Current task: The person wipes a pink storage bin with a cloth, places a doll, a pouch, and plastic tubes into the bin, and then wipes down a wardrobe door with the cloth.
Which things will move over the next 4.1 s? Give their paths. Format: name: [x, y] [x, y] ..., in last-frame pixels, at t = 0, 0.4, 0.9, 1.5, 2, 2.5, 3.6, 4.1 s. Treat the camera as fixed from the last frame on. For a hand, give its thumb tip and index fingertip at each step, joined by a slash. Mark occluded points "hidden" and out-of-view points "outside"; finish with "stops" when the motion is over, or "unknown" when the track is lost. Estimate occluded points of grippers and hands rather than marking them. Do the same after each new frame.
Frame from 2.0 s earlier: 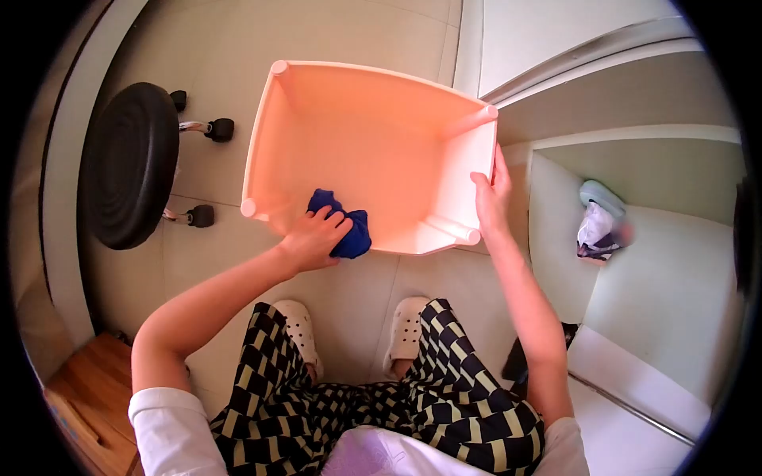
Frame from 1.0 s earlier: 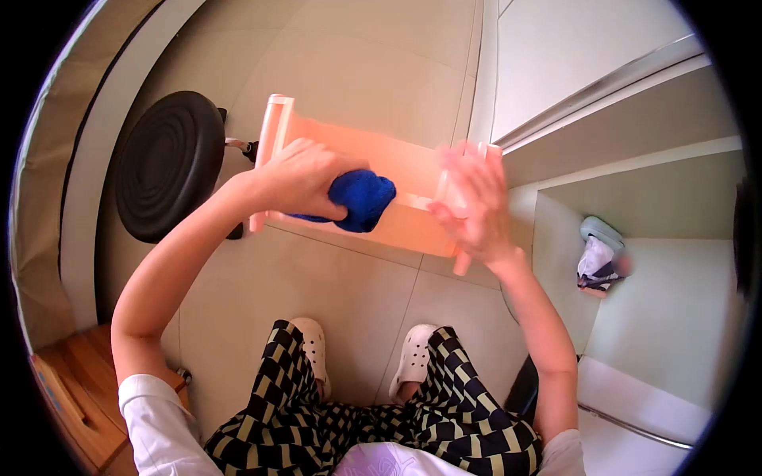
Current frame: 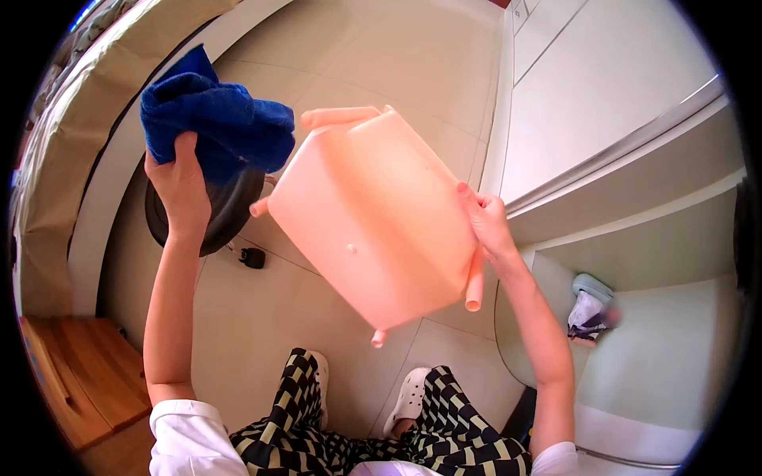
pink plastic storage bin: [375, 220] [387, 240] [388, 252] stops
blue cloth: [215, 120] [299, 153] [390, 250] [388, 259] [414, 265] [403, 253] [390, 246] [397, 215]
left hand: [187, 127]/[189, 114] [288, 164]/[282, 127] [393, 271]/[412, 248] [382, 293]/[377, 233] [387, 272]/[383, 254] [379, 245]/[374, 214] [348, 217]/[348, 223] [343, 160]/[346, 162]
right hand: [466, 180]/[452, 209] [457, 210]/[445, 229] [450, 223]/[443, 239] [400, 278]/[393, 242] [444, 268]/[446, 250] [436, 234]/[445, 213] [444, 228]/[437, 231] [467, 186]/[469, 181]

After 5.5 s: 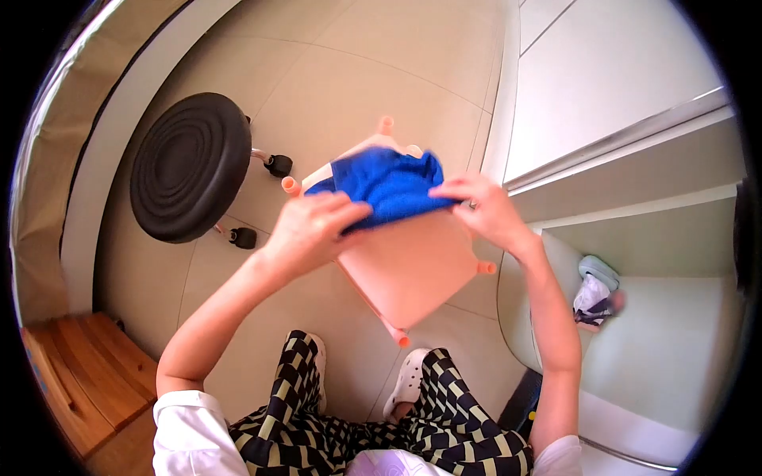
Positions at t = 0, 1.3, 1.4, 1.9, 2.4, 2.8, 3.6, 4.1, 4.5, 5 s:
pink plastic storage bin: [391, 234] [391, 234] [391, 234] [391, 234] [391, 234] [391, 234] [391, 240] [392, 221] [390, 189] [391, 199]
blue cloth: [383, 188] [392, 224] [392, 226] [407, 245] [425, 258] [411, 256] [292, 232] [281, 281] [307, 273] [312, 283]
left hand: [357, 235]/[365, 212] [396, 232]/[389, 195] [398, 245]/[387, 203] [403, 271]/[396, 211] [417, 272]/[418, 226] [409, 250]/[410, 210] [267, 219]/[283, 194] [289, 273]/[304, 261] [304, 269]/[307, 244] [271, 247]/[267, 234]
right hand: [444, 209]/[437, 193] [406, 205]/[402, 186] [406, 209]/[401, 192] [422, 250]/[426, 224] [429, 258]/[435, 231] [431, 236]/[426, 211] [469, 220]/[460, 232] [480, 195]/[470, 217] [426, 242]/[458, 245] [430, 271]/[441, 271]

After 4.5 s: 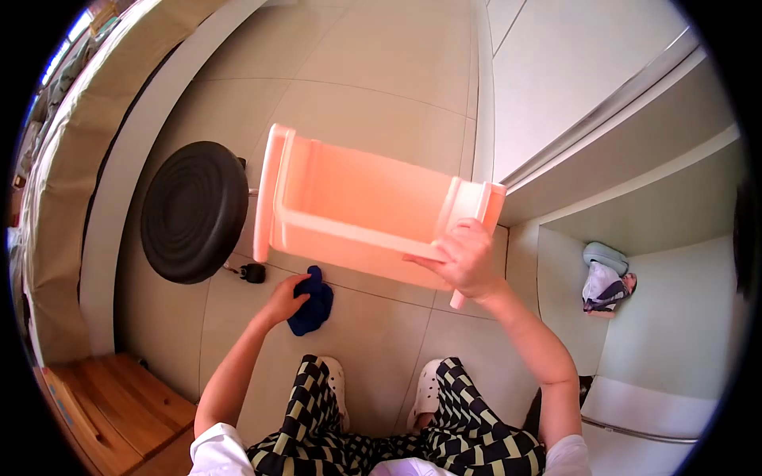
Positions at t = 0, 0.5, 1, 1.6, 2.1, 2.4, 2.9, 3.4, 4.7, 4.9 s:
pink plastic storage bin: [375, 214] [380, 223] [386, 239] [442, 262] [463, 259] stops
doll in black and white outfit: [607, 288] [607, 288] [607, 288] [607, 288] [607, 288] [607, 288] [604, 292] [602, 292] [412, 212] [404, 212]
left hand: [308, 298]/[308, 275] [273, 282]/[269, 270] [273, 203]/[287, 198] [354, 265]/[351, 228] [387, 271]/[380, 234] [475, 272]/[502, 233] [598, 292]/[593, 273] [590, 305]/[590, 285] [417, 252]/[412, 245] [408, 254]/[404, 243]
right hand: [412, 260]/[443, 259] [424, 287]/[434, 286] [455, 303]/[479, 270] [532, 287]/[522, 279] [545, 284]/[534, 283] [589, 291]/[580, 282] [626, 302]/[628, 306] [620, 298]/[618, 298] [438, 209]/[439, 192] [438, 211]/[440, 201]

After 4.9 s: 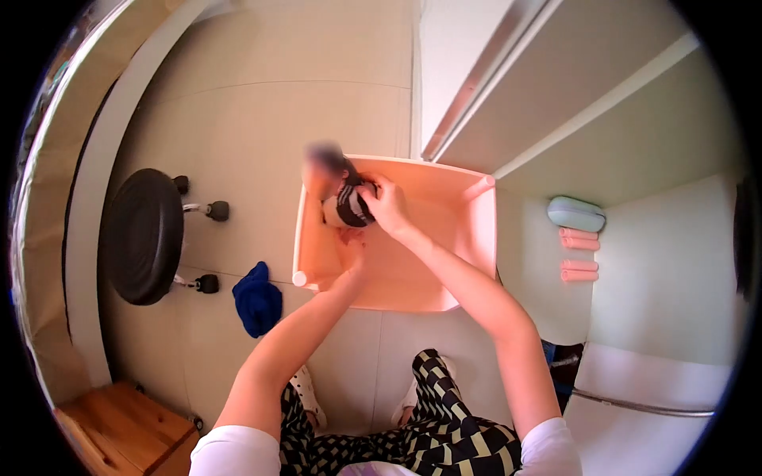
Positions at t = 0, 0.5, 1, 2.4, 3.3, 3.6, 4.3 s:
pale green zippered pouch: [576, 214] [576, 214] [576, 214] [441, 194] [424, 204] stops
left hand: [352, 234]/[346, 224] [389, 251]/[390, 243] [552, 234]/[555, 215] [391, 218]/[373, 182] [395, 225]/[386, 186] [383, 233]/[383, 197] [389, 229]/[400, 201]
right hand: [359, 187]/[361, 177] [376, 192]/[382, 178] [588, 220]/[587, 215] [505, 214]/[506, 197] [473, 238]/[459, 217] [446, 215]/[468, 222] [461, 231]/[447, 218]

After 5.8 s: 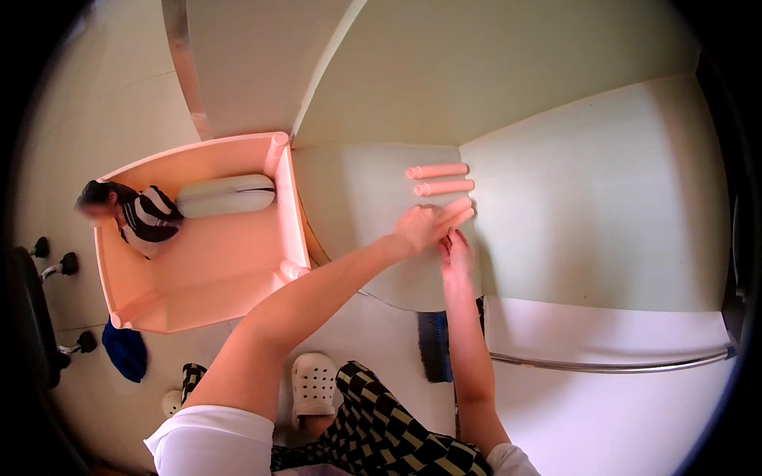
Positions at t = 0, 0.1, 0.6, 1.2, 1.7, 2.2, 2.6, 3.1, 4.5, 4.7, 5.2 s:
pair of pink plastic tubes: [454, 215] [452, 218] [311, 188] [200, 258] [204, 257] [209, 263] [190, 273] stops
pair of pink plastic tubes: [441, 178] [441, 178] [441, 178] [441, 178] [441, 178] [441, 178] [441, 178] [442, 178] [316, 193] [221, 229] [202, 236]
left hand: [446, 228]/[446, 223] [440, 242]/[441, 230] [297, 230]/[299, 178] [208, 267]/[207, 265] [218, 260]/[223, 253] [217, 272]/[221, 264] [217, 221]/[220, 204] [415, 180]/[423, 171] [332, 256]/[321, 222] [252, 256]/[249, 245] [220, 234]/[232, 235]
right hand: [451, 227]/[449, 223] [449, 229]/[447, 224] [318, 215]/[330, 180] [203, 257]/[197, 245] [211, 245]/[202, 241] [215, 251]/[208, 244] [256, 197]/[251, 193] [460, 210]/[456, 204] [325, 209]/[327, 183] [228, 237]/[225, 211] [210, 228]/[204, 219]

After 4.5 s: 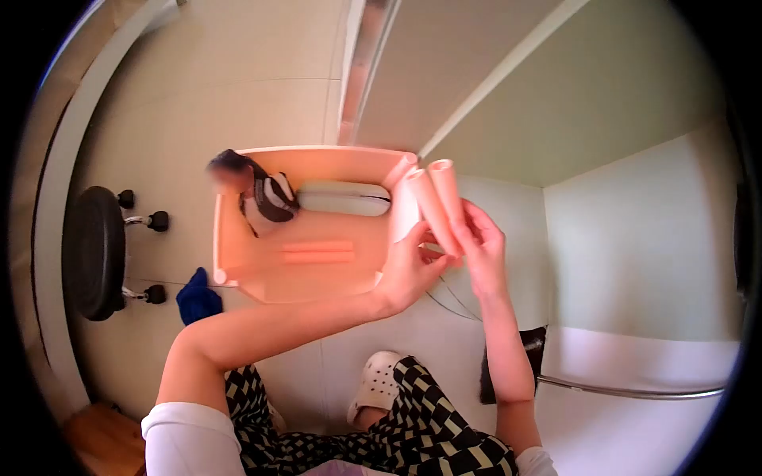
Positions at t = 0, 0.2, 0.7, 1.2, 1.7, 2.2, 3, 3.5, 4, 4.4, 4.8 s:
pink plastic storage bin: [318, 224] [318, 224] [318, 224] [318, 224] [318, 224] [323, 225] [329, 230] [313, 226] [350, 215] [359, 215] [344, 205]
pair of pink plastic tubes: [439, 207] [350, 221] [314, 228] [312, 232] [319, 226] stops
left hand: [448, 256]/[442, 229] [379, 247]/[374, 239] [333, 229]/[343, 232] [327, 248]/[338, 248] [206, 202]/[207, 187] [215, 210]/[227, 202] [203, 169]/[221, 160] [198, 193]/[219, 176] [245, 197]/[262, 177] [269, 202]/[280, 164] [181, 182]/[191, 169]
right hand: [455, 217]/[454, 199] [364, 227]/[363, 207] [326, 221]/[320, 213] [331, 226]/[325, 221] [411, 214]/[426, 191] [412, 214]/[413, 210] [441, 223]/[438, 225] [438, 206]/[440, 213] [467, 173]/[473, 194] [481, 180]/[489, 194] [412, 166]/[425, 154]

